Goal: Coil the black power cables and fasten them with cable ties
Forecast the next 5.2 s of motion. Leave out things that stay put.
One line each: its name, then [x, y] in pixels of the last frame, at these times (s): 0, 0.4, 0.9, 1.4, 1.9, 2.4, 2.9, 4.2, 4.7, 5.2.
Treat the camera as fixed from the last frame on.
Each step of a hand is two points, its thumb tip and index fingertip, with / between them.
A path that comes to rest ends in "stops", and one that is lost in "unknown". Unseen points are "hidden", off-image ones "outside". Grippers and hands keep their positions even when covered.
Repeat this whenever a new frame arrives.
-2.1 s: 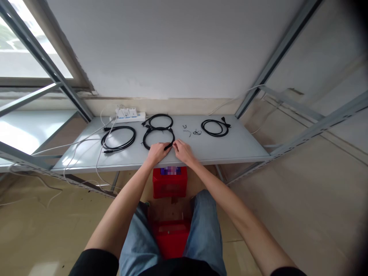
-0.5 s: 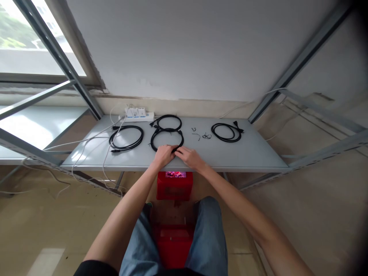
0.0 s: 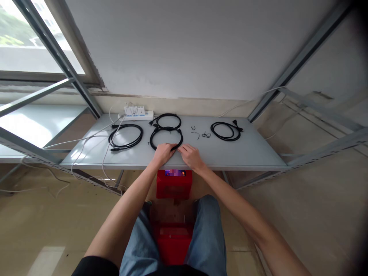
coiled black power cable: [166, 139] [166, 139] [167, 139] [166, 145] [158, 137] [169, 121] [169, 120] [166, 123] stops
coiled black power cable: [126, 136] [126, 136] [126, 136] [126, 136] [126, 136] [126, 136] [126, 136] [126, 136] [126, 139] [141, 136]
left hand: [175, 149]/[177, 145] [174, 149]/[177, 145] [175, 149]/[176, 144] [177, 157]/[171, 156] [167, 144]/[162, 145] [192, 124]/[187, 124] [190, 122]/[184, 122] [164, 145]/[167, 143] [142, 144]/[139, 145] [154, 140]/[151, 137]
right hand: [180, 150]/[177, 152] [176, 149]/[178, 151] [189, 150]/[190, 154] [193, 150]/[192, 150] stops

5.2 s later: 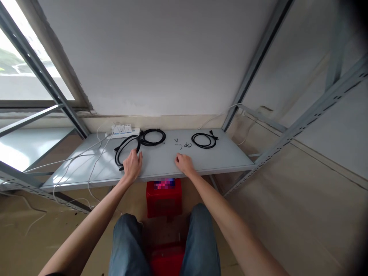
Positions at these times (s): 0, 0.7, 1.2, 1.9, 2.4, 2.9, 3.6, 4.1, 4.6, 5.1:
coiled black power cable: [128, 151] [143, 153] [137, 151] [135, 152] [138, 152] [139, 152] [145, 151] stops
thin black cable tie: [179, 145] [179, 145] [180, 145] [169, 147] [172, 147] [172, 150] [175, 148] [167, 155] [161, 154] [159, 154]
left hand: [141, 153]/[138, 151] [155, 161]/[147, 167] [146, 157]/[146, 159] [147, 155]/[142, 159] [149, 158]/[145, 161] [149, 159]/[147, 158] [155, 163]/[154, 155] [157, 156]/[156, 156] [157, 158]/[159, 159] [157, 160]/[158, 152]
right hand: [177, 159]/[177, 160] [183, 152]/[181, 148] [184, 153]/[179, 152] [178, 153]/[171, 149] [174, 150]/[172, 152] [176, 150]/[173, 151] [179, 153]/[174, 149] [171, 158]/[170, 159] [161, 151]/[161, 153] [159, 154]/[160, 155]

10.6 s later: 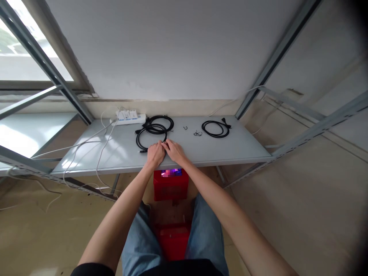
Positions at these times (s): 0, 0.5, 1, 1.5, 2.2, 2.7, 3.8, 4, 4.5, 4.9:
right hand: [163, 143]/[163, 146] [164, 144]/[164, 147] [168, 141]/[167, 143] [167, 142]/[165, 144] [168, 143]/[166, 146] [168, 143]/[168, 147] [167, 144]/[167, 146] [171, 145]/[169, 148] [173, 148]/[167, 146] [169, 145]/[166, 145]

